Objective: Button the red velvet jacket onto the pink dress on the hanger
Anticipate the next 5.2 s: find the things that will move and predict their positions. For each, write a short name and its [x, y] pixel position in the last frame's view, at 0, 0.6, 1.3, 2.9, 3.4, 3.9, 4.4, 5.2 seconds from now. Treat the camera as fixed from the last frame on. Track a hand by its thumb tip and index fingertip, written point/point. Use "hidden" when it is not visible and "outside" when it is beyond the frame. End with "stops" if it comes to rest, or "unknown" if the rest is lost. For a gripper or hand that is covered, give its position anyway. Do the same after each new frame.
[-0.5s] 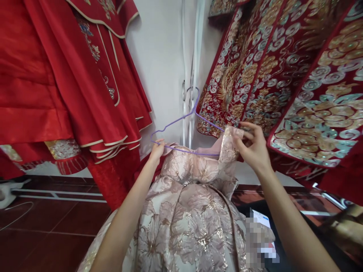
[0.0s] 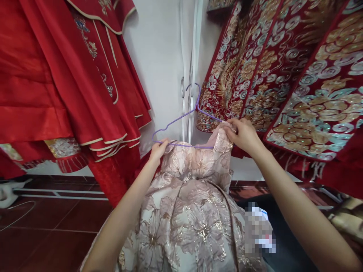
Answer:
pink floral brocade dress: [188, 209] [188, 206] [187, 207] hidden hidden [182, 221] stops
red velvet jacket: hidden [149, 170] [149, 170] hidden hidden [189, 162] [191, 147] [193, 142]
left hand: [169, 139]/[168, 140] [165, 124]/[164, 121] [164, 142]/[162, 139] unknown
right hand: [225, 129]/[225, 125] [223, 127]/[222, 129] [231, 138]/[232, 135] unknown

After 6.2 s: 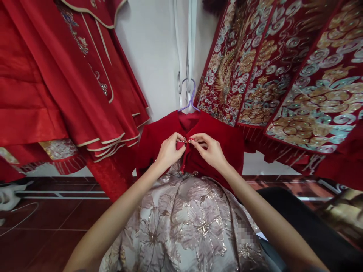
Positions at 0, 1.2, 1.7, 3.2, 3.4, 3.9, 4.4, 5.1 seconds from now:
left hand: [183, 146]/[184, 142] [188, 145]/[185, 143] [187, 143]/[187, 143] [183, 166]/[187, 161] unknown
right hand: [194, 143]/[191, 139] [190, 141]/[191, 138] [191, 142]/[194, 133] [185, 177]/[185, 170] [183, 176]/[181, 173] [185, 175]/[182, 170] [182, 176]/[179, 170] [176, 168]/[172, 163]

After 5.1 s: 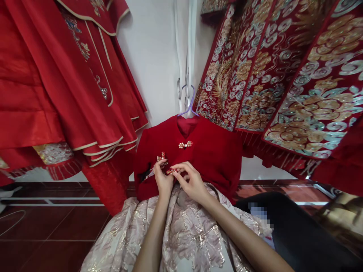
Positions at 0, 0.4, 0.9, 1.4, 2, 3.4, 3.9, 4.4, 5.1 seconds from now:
left hand: [172, 168]/[166, 161] [170, 165]/[162, 159] [166, 162]/[164, 158] [164, 163]/[164, 160] [167, 189]/[162, 185] [170, 186]/[167, 180] stops
right hand: [175, 173]/[171, 168] [170, 160]/[166, 156] [170, 160]/[167, 157] [169, 158]/[167, 156] [192, 176]/[189, 174] [175, 182]/[171, 180] stops

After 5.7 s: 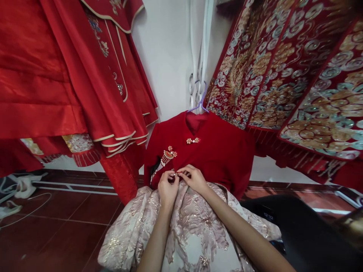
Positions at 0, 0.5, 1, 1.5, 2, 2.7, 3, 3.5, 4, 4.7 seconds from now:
left hand: [176, 175]/[175, 174] [175, 177]/[174, 173] [176, 176]/[175, 173] [164, 178]/[162, 176] [177, 178]/[176, 174] [179, 176]/[177, 176] [184, 181]/[186, 183] [176, 156]/[175, 154] [182, 150]/[185, 154] [199, 144]/[200, 144]
right hand: [181, 174]/[177, 173] [179, 173]/[175, 171] [179, 172]/[176, 170] [190, 172]/[185, 170] [185, 174]/[182, 171] [183, 175]/[181, 173] [183, 175]/[186, 176] [191, 175]/[196, 178] [189, 171]/[193, 171] [228, 150]/[228, 152]

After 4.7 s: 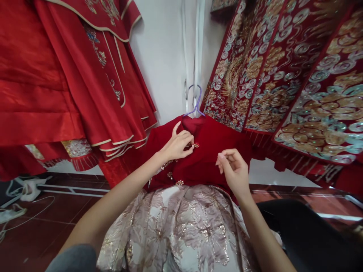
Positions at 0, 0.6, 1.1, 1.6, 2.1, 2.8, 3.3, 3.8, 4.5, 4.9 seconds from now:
pink floral brocade dress: [186, 227] [186, 227] [186, 227] [187, 206] [185, 202] [184, 205] [187, 207] stops
red velvet jacket: [195, 153] [192, 153] [198, 137] [195, 135] [196, 138] [152, 173] stops
purple wire hanger: [195, 114] [195, 114] [195, 114] [195, 114] [195, 114] [195, 114] [195, 114] [195, 114] [196, 128] [197, 128]
left hand: [194, 148]/[195, 148] [189, 144]/[191, 138] [182, 134]/[169, 127] [173, 130]/[166, 131] [164, 127]/[160, 132] [154, 131]/[153, 134] [163, 151]/[163, 153] [168, 138]/[171, 141] [177, 144]/[178, 149] [176, 141]/[175, 148]
right hand: [221, 154]/[221, 157] [178, 133]/[190, 127] [214, 145]/[227, 135] [219, 138]/[229, 131] [227, 139]/[235, 140] [239, 143]/[240, 140] [239, 164]/[241, 161] [257, 162]/[253, 154] [240, 135]/[245, 117] [231, 135]/[233, 128]

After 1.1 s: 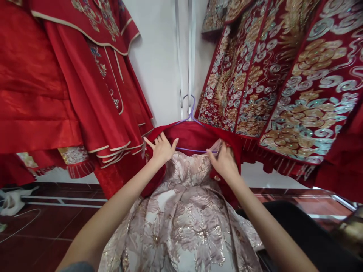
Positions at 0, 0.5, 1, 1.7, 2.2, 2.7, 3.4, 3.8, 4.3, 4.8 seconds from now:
red velvet jacket: [192, 142] [189, 140] [190, 143] [151, 176] stops
left hand: [178, 139]/[165, 133] [169, 136]/[162, 137] [161, 133]/[157, 138] [151, 136]/[150, 139] [159, 156]/[160, 159] [165, 143]/[168, 147] [173, 149]/[175, 154] [172, 146]/[172, 153] [151, 147]/[155, 152] [162, 132]/[163, 137]
right hand: [208, 150]/[219, 140] [212, 143]/[221, 136] [220, 144]/[227, 145] [231, 147]/[231, 144] [231, 167]/[233, 164] [247, 164]/[243, 157] [230, 140]/[234, 124] [223, 140]/[225, 133] [227, 133]/[228, 130] [225, 134]/[224, 135]

